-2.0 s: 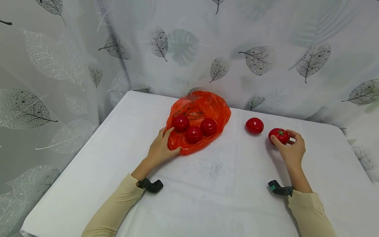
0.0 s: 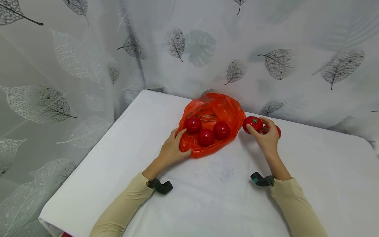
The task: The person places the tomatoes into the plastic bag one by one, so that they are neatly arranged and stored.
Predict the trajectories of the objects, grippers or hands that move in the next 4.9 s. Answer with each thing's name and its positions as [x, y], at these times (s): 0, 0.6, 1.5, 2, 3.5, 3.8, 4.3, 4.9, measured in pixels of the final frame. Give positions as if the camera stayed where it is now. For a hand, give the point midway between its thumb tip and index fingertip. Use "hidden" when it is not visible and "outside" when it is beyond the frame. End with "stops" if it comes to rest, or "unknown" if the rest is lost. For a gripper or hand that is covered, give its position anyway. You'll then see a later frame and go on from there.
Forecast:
red tomato with green stem: [253, 125] [240, 118] [232, 118] stops
right hand: [257, 121] [243, 114] [232, 115] [233, 115] [254, 117] [260, 119] [271, 122] [278, 125]

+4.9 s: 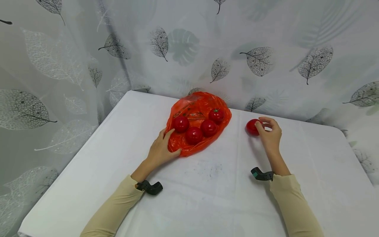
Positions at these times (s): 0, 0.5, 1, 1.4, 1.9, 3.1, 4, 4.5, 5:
smooth red tomato: [255, 128] [255, 127] [255, 127] [255, 127] [255, 125] [238, 118] [218, 117] [212, 114] [205, 113]
right hand: [261, 119] [261, 121] [259, 122] [257, 122] [257, 122] [241, 114] [222, 113] [214, 111] [207, 111]

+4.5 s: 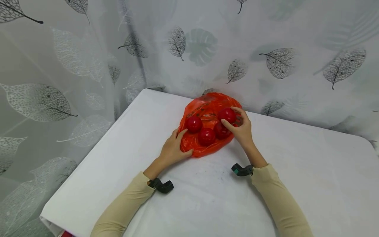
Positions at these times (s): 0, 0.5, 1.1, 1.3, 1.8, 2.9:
smooth red tomato: [227, 117] [220, 115] [213, 114] [212, 115] [207, 117] [207, 116]
right hand: [229, 114] [221, 113] [214, 112] [212, 113] [213, 116] [217, 119]

